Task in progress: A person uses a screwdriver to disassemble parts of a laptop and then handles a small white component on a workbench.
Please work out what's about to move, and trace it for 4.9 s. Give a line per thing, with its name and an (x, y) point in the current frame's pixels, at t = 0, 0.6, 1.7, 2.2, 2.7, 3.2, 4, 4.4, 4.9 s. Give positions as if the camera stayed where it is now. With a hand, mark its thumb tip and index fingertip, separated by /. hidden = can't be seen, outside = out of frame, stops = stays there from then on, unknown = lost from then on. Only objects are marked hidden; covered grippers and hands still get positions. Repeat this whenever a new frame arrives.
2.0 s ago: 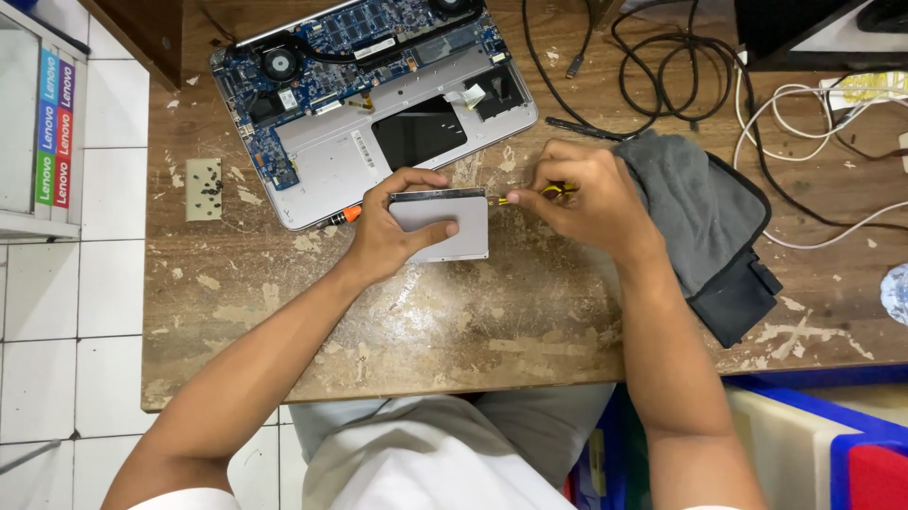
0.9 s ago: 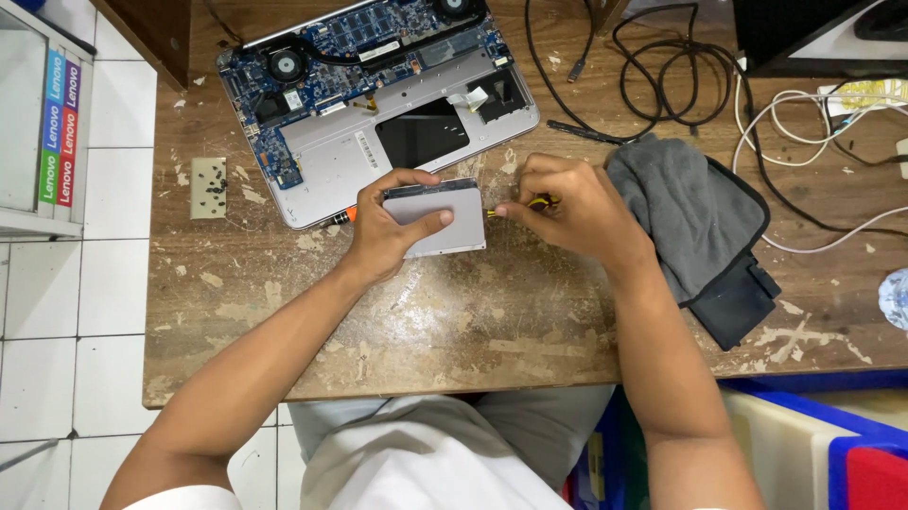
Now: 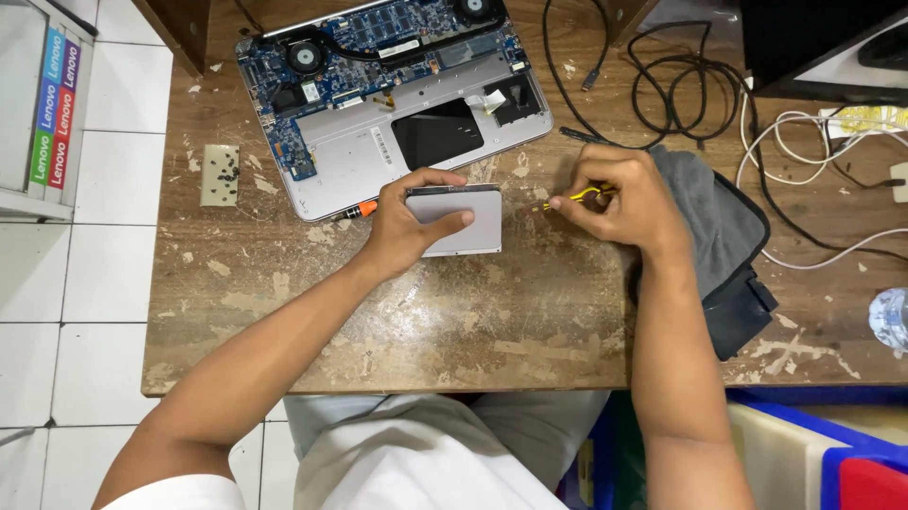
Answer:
silver laptop touchpad: (455, 221) (457, 225) (464, 238) (471, 257) (467, 252) (460, 238) (459, 250) (464, 238) (460, 200)
small yellow-handled brush: (583, 195) (534, 197) (542, 200) (512, 213) (531, 195) (549, 205) (515, 214) (520, 209) (524, 200)
left hand: (473, 215)/(463, 180) (467, 201)/(468, 181) (484, 223)/(481, 162) (484, 250)/(481, 159) (484, 243)/(474, 146) (476, 217)/(472, 161) (468, 244)/(480, 184) (457, 233)/(461, 173) (452, 203)/(446, 161)
right hand: (549, 205)/(573, 205) (504, 200)/(534, 206) (506, 203)/(535, 207) (480, 216)/(511, 219) (494, 184)/(519, 197) (509, 200)/(537, 204) (486, 220)/(515, 217) (491, 205)/(516, 219) (503, 194)/(521, 225)

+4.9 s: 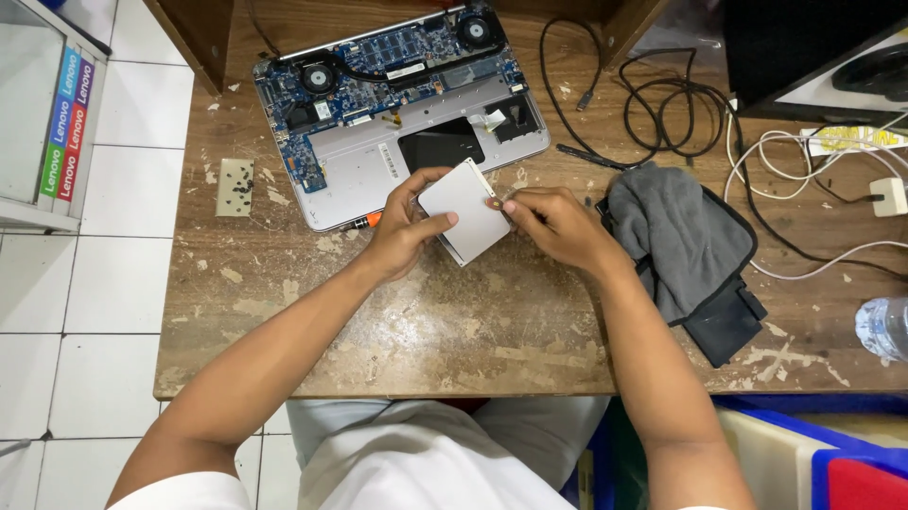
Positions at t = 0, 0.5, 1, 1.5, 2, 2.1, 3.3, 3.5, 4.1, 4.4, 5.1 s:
silver laptop touchpad: (464, 211) (452, 213) (459, 232) (459, 237) (471, 267) (470, 265) (464, 246) (470, 255) (463, 244) stops
small yellow-handled brush: (525, 211) (516, 218) (534, 199) (543, 207) (520, 221) (522, 219) (551, 215) (531, 214) (551, 207) stops
left hand: (457, 214)/(451, 175) (466, 208)/(464, 201) (475, 229)/(474, 216) (478, 243)/(480, 226) (491, 261)/(477, 269) (486, 261)/(474, 268) (482, 242)/(477, 245) (485, 251)/(478, 254) (485, 244)/(482, 234) (483, 246)/(480, 235) (489, 257)/(491, 230)
right hand: (505, 206)/(521, 235) (496, 217)/(503, 240) (509, 196)/(521, 209) (509, 208)/(529, 215) (491, 221)/(514, 237) (492, 219)/(513, 237) (520, 219)/(545, 233) (502, 215)/(522, 230) (518, 205)/(535, 216) (511, 202)/(533, 211) (517, 207)/(538, 221)

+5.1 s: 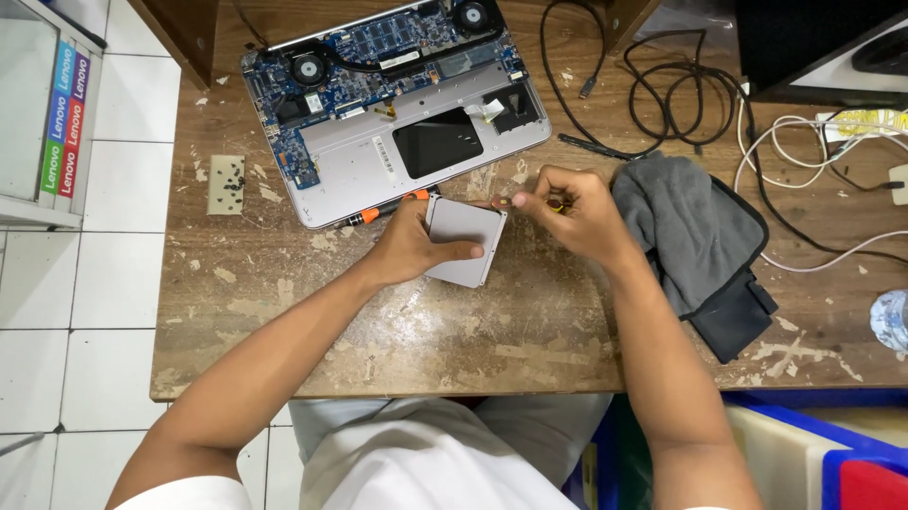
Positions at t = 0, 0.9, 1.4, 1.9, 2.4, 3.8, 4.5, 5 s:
silver laptop touchpad: (463, 242) (470, 244) (460, 236) (461, 236) (448, 229) (445, 220) (457, 232) (461, 239)
small yellow-handled brush: (548, 203) (514, 221) (534, 202) (543, 195) (532, 200) stops
left hand: (485, 255)/(487, 227) (489, 251)/(489, 216) (480, 235)/(476, 219) (479, 235)/(478, 219) (472, 216)/(465, 205) (466, 201)/(454, 195) (477, 231)/(475, 219) (482, 236)/(482, 226)
right hand: (515, 201)/(537, 216) (509, 203)/(525, 229) (510, 197)/(530, 213) (507, 188)/(530, 203) (498, 194)/(526, 210) (501, 194)/(523, 209) (502, 197)/(528, 207) (507, 199)/(535, 211)

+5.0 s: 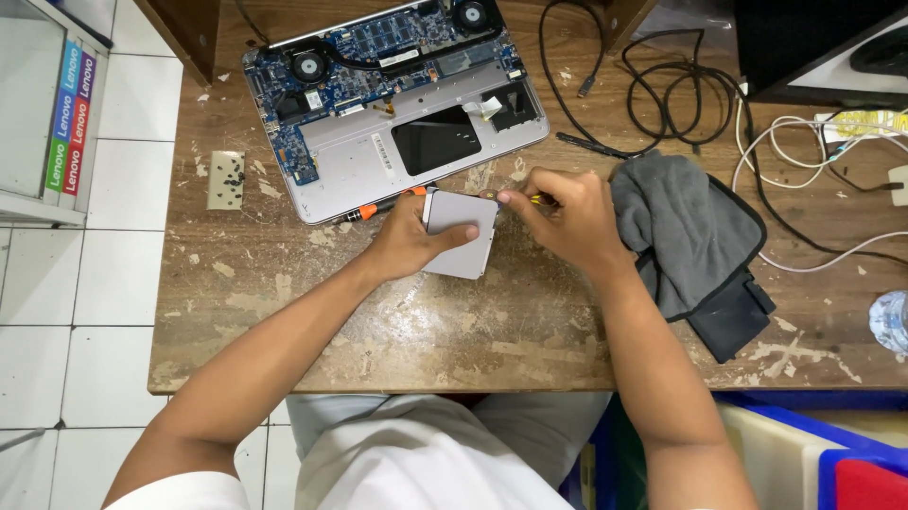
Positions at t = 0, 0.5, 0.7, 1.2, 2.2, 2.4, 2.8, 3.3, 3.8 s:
silver laptop touchpad: (458, 234) (447, 217) (453, 222) (448, 219) (438, 205) (438, 207) (435, 200) stops
small yellow-handled brush: (535, 198) (534, 203) (532, 206) (534, 200) (526, 213) (522, 218) (522, 224) (528, 221) (548, 209)
left hand: (479, 231)/(479, 221) (471, 207)/(464, 206) (473, 213)/(465, 211) (469, 208)/(464, 206) (453, 189)/(449, 187) (450, 186)/(447, 184) (441, 183)/(440, 181) stops
right hand: (504, 194)/(532, 206) (496, 203)/(528, 215) (495, 208)/(525, 217) (499, 199)/(530, 211) (492, 219)/(520, 228) (491, 226)/(520, 233) (487, 234)/(519, 242) (491, 232)/(518, 238) (514, 222)/(540, 218)

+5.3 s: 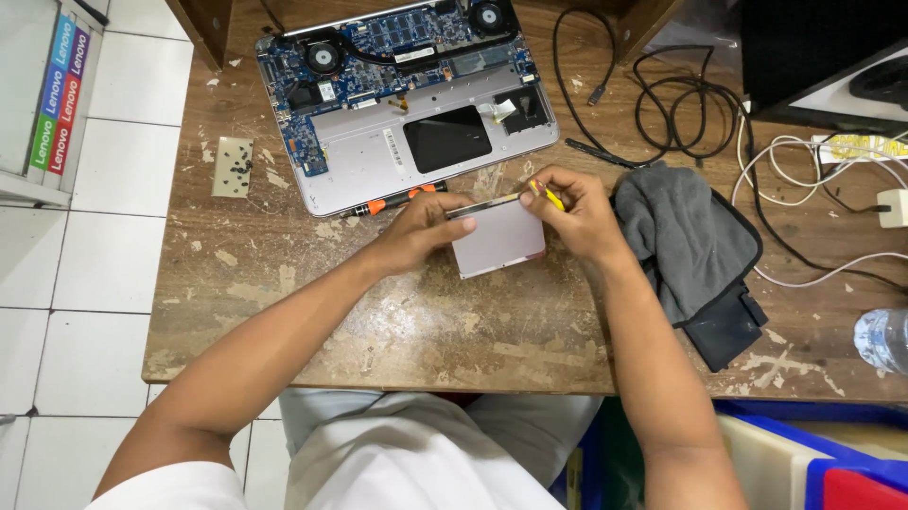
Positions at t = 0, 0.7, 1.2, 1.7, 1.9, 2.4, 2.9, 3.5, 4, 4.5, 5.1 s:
silver laptop touchpad: (495, 235) (484, 260) (483, 241) (480, 236) (479, 235) (479, 248) (476, 255) (477, 254) (480, 252) (478, 248) (470, 227)
small yellow-handled brush: (550, 197) (518, 218) (551, 193) (561, 210) (562, 213) (537, 206) (529, 207) (528, 210) (541, 204) (535, 206) (557, 205)
left hand: (483, 223)/(494, 224) (489, 250)/(478, 263) (493, 231)/(464, 254) (492, 225)/(467, 251) (492, 223)/(470, 250) (488, 240)/(470, 259) (488, 245)/(472, 264) (487, 246)/(471, 263) (492, 241)/(479, 260) (492, 235)/(472, 256) (483, 211)/(477, 223)
right hand: (519, 198)/(521, 197) (490, 225)/(489, 219) (534, 188)/(528, 182) (527, 202)/(534, 218) (527, 209)/(537, 223) (501, 205)/(518, 218) (498, 208)/(517, 218) (493, 207)/(512, 215) (503, 196)/(529, 210) (497, 202)/(522, 219) (524, 202)/(544, 217)

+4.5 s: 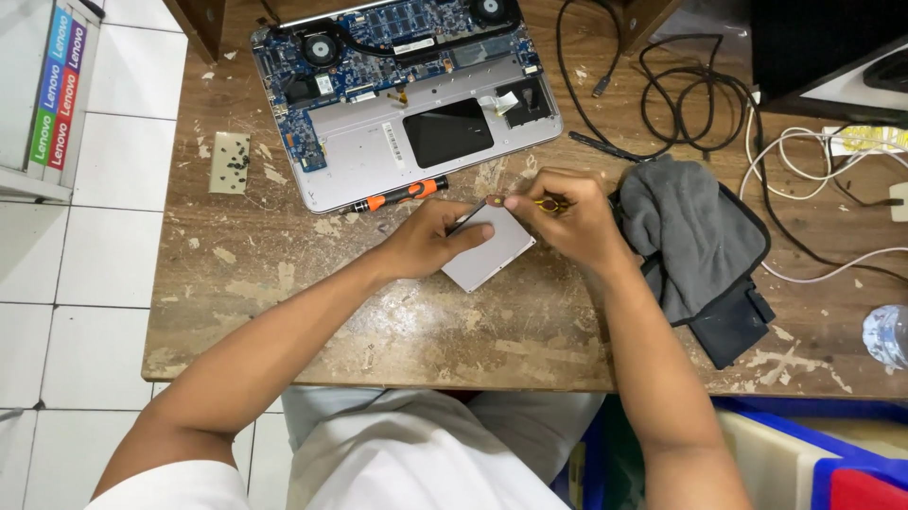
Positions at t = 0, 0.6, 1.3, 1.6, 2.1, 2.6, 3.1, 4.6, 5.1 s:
silver laptop touchpad: (480, 245) (471, 223) (460, 227) (459, 242) (458, 237) (464, 242) stops
small yellow-handled brush: (538, 201) (561, 200) (536, 212) (544, 197) (538, 208) (541, 205) (544, 198) (544, 208) (549, 212)
left hand: (494, 232)/(474, 253) (485, 207)/(479, 219) (487, 219)/(466, 204) (489, 243)/(477, 219) (489, 240)/(474, 226) (492, 245)/(482, 233) (489, 235)/(486, 226) stops
right hand: (499, 198)/(524, 214) (526, 197)/(547, 212) (500, 216)/(520, 224) (507, 196)/(523, 207) (505, 212)/(524, 219) (507, 206)/(527, 215) (515, 197)/(535, 204) (509, 210)/(528, 218) (512, 209)/(534, 219)

